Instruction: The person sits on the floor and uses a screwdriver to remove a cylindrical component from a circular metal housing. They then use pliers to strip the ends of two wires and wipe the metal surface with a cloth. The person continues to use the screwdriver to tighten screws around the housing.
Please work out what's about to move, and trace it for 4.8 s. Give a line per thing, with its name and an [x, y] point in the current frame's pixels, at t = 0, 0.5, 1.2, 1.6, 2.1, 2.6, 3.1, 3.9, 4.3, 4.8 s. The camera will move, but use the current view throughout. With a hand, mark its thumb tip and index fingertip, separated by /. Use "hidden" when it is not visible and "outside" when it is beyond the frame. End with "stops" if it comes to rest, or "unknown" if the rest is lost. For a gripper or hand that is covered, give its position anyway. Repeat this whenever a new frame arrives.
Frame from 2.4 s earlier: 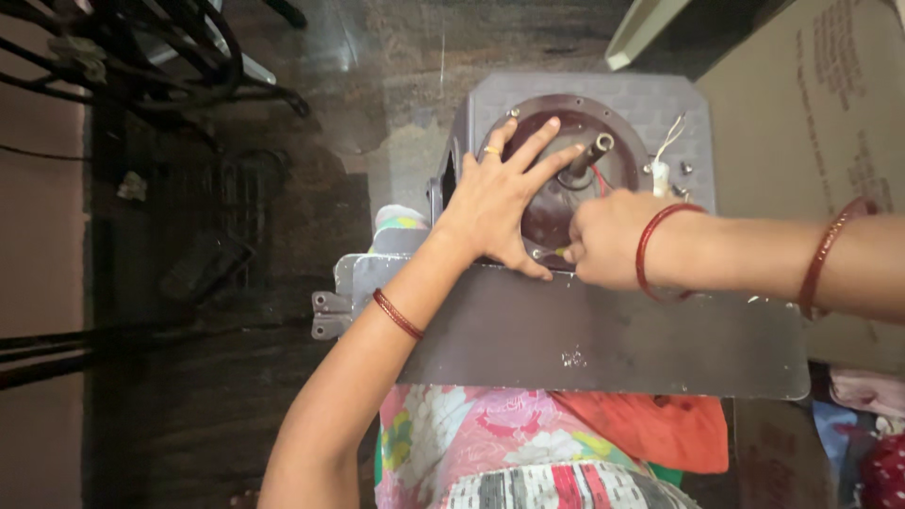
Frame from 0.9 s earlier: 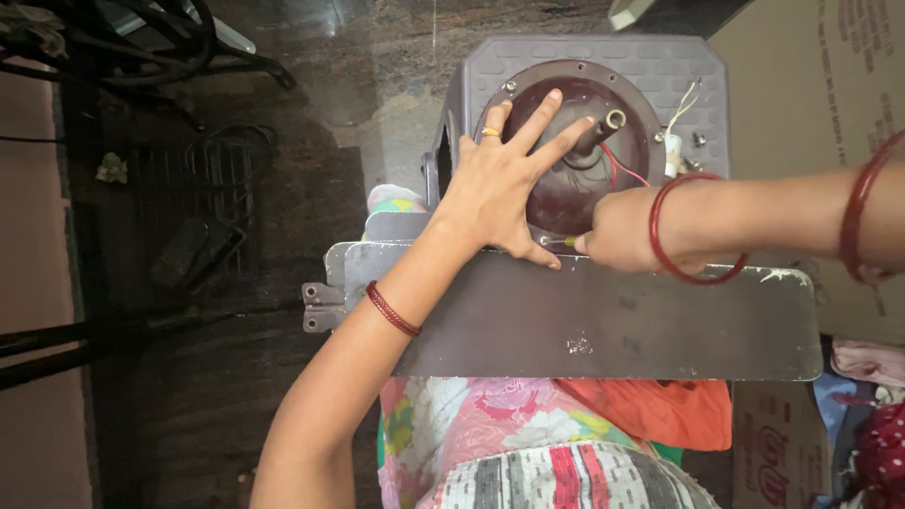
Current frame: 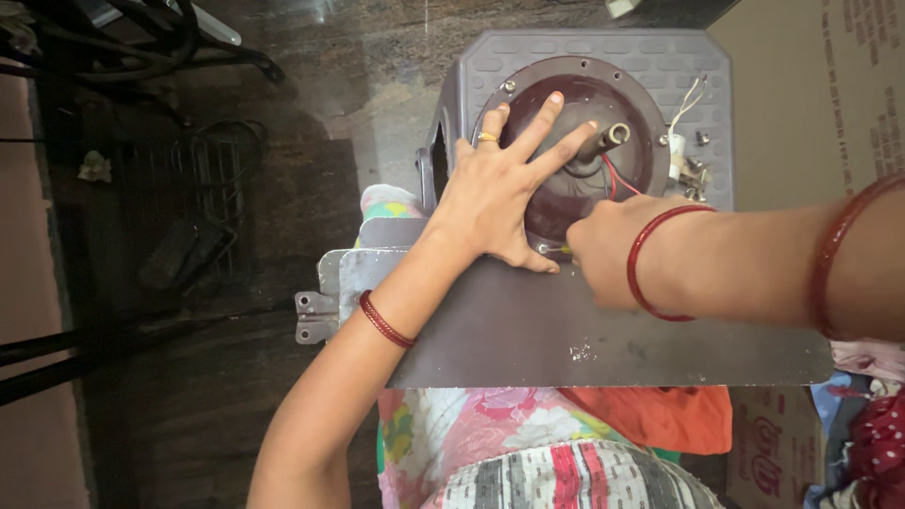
yellow-handled screwdriver: [567, 250] [572, 251] [579, 252] [569, 256] [562, 254] [564, 254] [565, 254] [585, 244] [649, 243] [730, 166]
left hand: [539, 268]/[592, 126] [540, 263]/[595, 127] [542, 266]/[595, 123] [541, 268]/[600, 127] [537, 267]/[596, 128] [538, 265]/[597, 130] [540, 263]/[596, 130] [536, 266]/[605, 128] [553, 285]/[601, 127] [571, 273]/[581, 112]
right hand: [619, 276]/[612, 264] [615, 277]/[609, 273] [582, 264]/[584, 281] [601, 288]/[599, 268] [618, 292]/[605, 276] [632, 294]/[606, 273] [623, 281]/[612, 248] [655, 288]/[605, 232] [667, 258]/[663, 243] [744, 180]/[736, 193]

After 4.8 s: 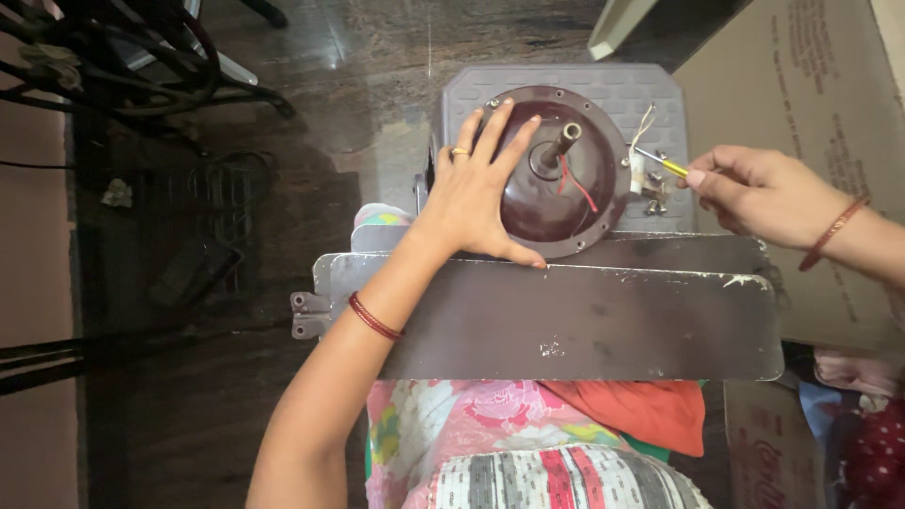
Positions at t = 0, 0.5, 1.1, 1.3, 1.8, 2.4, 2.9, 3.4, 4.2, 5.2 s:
yellow-handled screwdriver: [679, 170] [652, 445] [731, 282] [714, 227] [690, 218] [654, 206] [638, 203] [643, 206] [630, 208] [640, 218]
left hand: [537, 266]/[535, 120] [507, 266]/[517, 112] [585, 270]/[548, 126] [592, 242]/[547, 119] [574, 246]/[557, 124] [579, 250]/[560, 121] [576, 241]/[563, 118] [573, 240]/[563, 120] [572, 240]/[569, 115] [572, 247]/[575, 126]
right hand: [690, 181]/[688, 195] [705, 388]/[675, 349] [699, 314]/[696, 277] [696, 241]/[694, 214] [688, 229]/[678, 214] [670, 206]/[661, 199] [645, 207]/[656, 205] [684, 237]/[677, 227] [676, 225]/[656, 196] [703, 247]/[658, 211]

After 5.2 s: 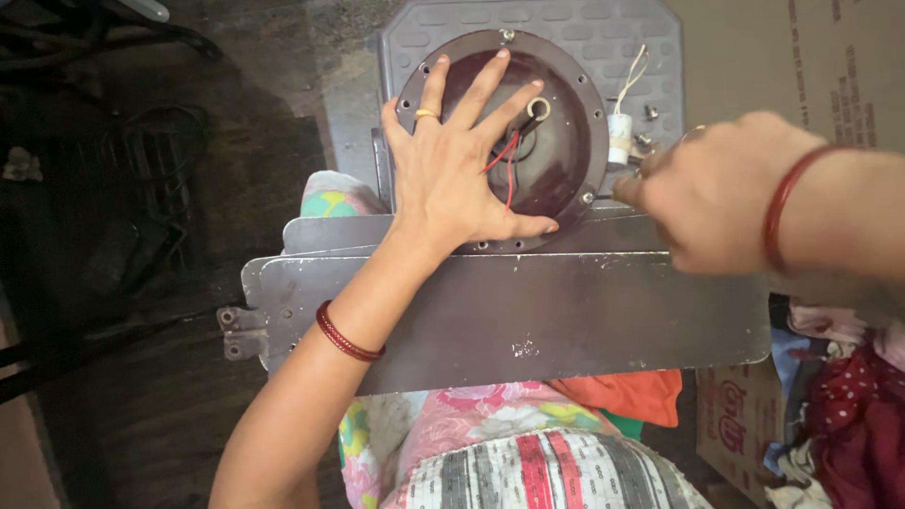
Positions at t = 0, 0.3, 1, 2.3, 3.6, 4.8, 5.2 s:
yellow-handled screwdriver: [615, 197] [627, 194] [643, 188] [630, 187] [608, 197] [608, 197] [609, 186]
right hand: [683, 232]/[635, 186] [649, 196]/[663, 197] [670, 193]/[671, 197] [648, 186]/[633, 181] [620, 194]/[661, 217] [652, 201]/[668, 196] [649, 187]/[666, 176]

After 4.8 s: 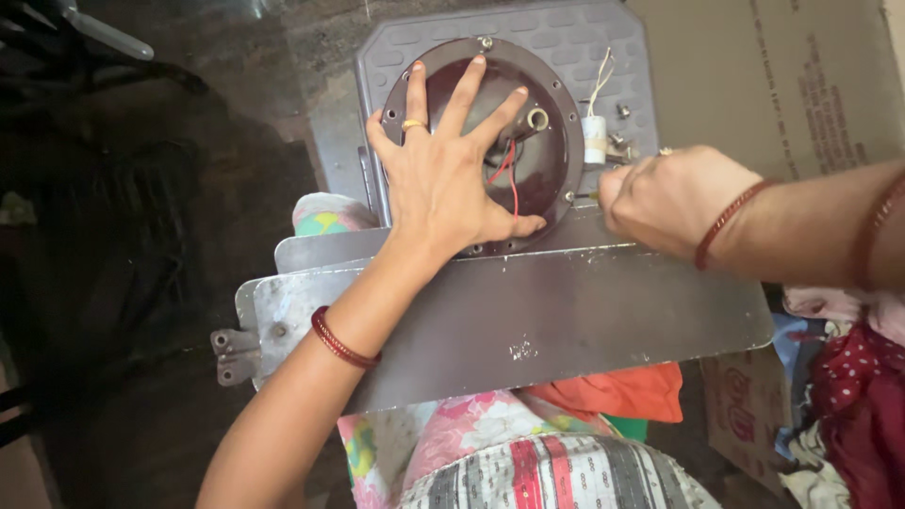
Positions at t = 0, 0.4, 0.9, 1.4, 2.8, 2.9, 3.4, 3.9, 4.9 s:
yellow-handled screwdriver: [595, 195] [595, 184] [613, 183] [628, 186] [630, 178] [634, 175] [643, 171] [639, 167] [616, 171]
left hand: [527, 230]/[525, 95] [531, 229]/[518, 94] [537, 227]/[510, 90] [538, 226]/[510, 89] [550, 214]/[507, 84] [550, 213]/[504, 83] [551, 209]/[504, 80] [554, 207]/[508, 80] [557, 203]/[515, 73]
right hand: [638, 196]/[653, 190] [634, 183]/[649, 171] [623, 181]/[624, 204] [626, 187]/[661, 218] [621, 171]/[666, 201] [628, 166]/[668, 199] [636, 164]/[662, 195] [630, 159]/[659, 185] [620, 165]/[656, 208]

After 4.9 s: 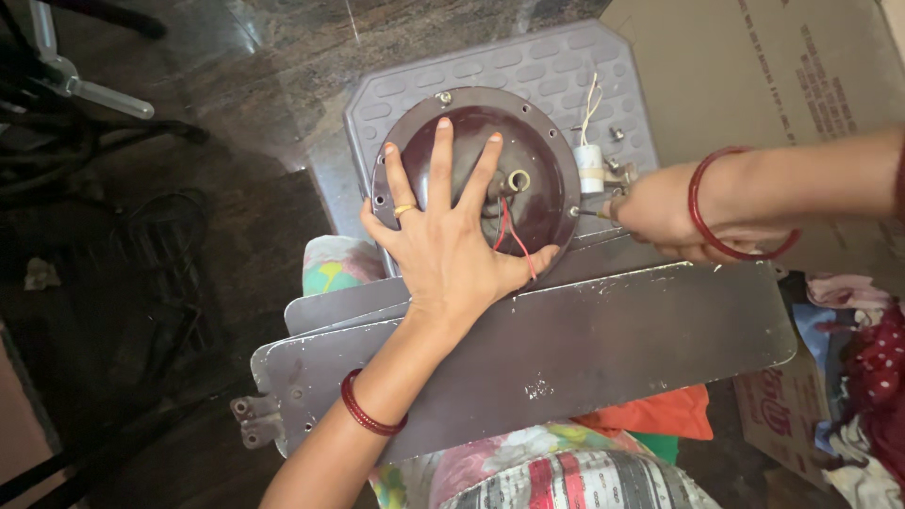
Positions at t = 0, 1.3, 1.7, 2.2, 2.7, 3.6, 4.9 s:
yellow-handled screwdriver: [608, 213] [611, 221] [663, 233] [673, 331] [511, 367] hidden hidden
left hand: [551, 255]/[497, 140] [546, 271]/[511, 147] [545, 274]/[499, 150] [506, 351]/[413, 233] [474, 419]/[379, 306] outside outside
right hand: [612, 207]/[651, 249] [637, 207]/[649, 183] [654, 245]/[686, 225] [670, 342]/[650, 329] [528, 359]/[521, 334] [377, 471]/[327, 454] outside

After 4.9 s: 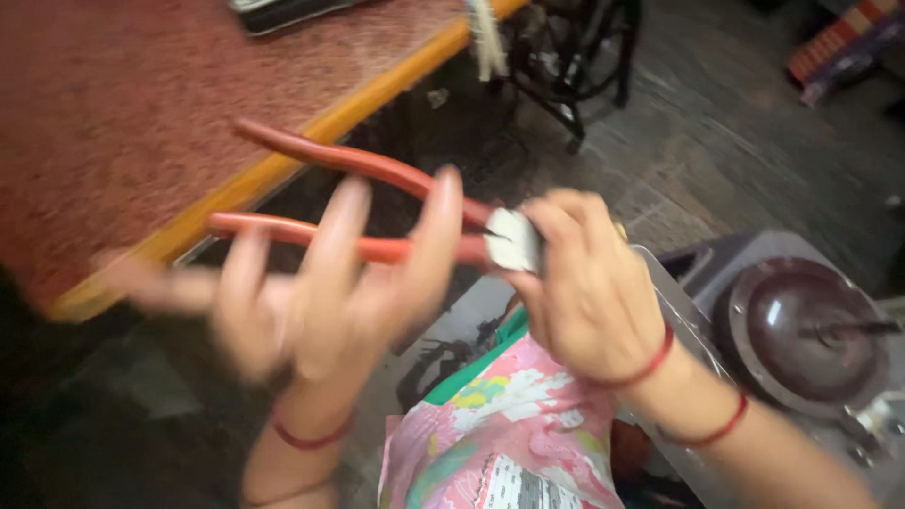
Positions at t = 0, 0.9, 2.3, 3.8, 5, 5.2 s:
red-handled pliers: [424, 219] [850, 393] outside [836, 274] [872, 268] [875, 268]
round maroon fan motor housing: [809, 336] [809, 336] [809, 336] [809, 336] [787, 308] [784, 307]
left hand: [445, 253]/[408, 223] [823, 376]/[900, 353] outside [801, 244]/[855, 218] [749, 243]/[739, 259] [744, 244]/[734, 260]
right hand: [510, 272]/[532, 210] [800, 411]/[814, 395] outside outside outside outside

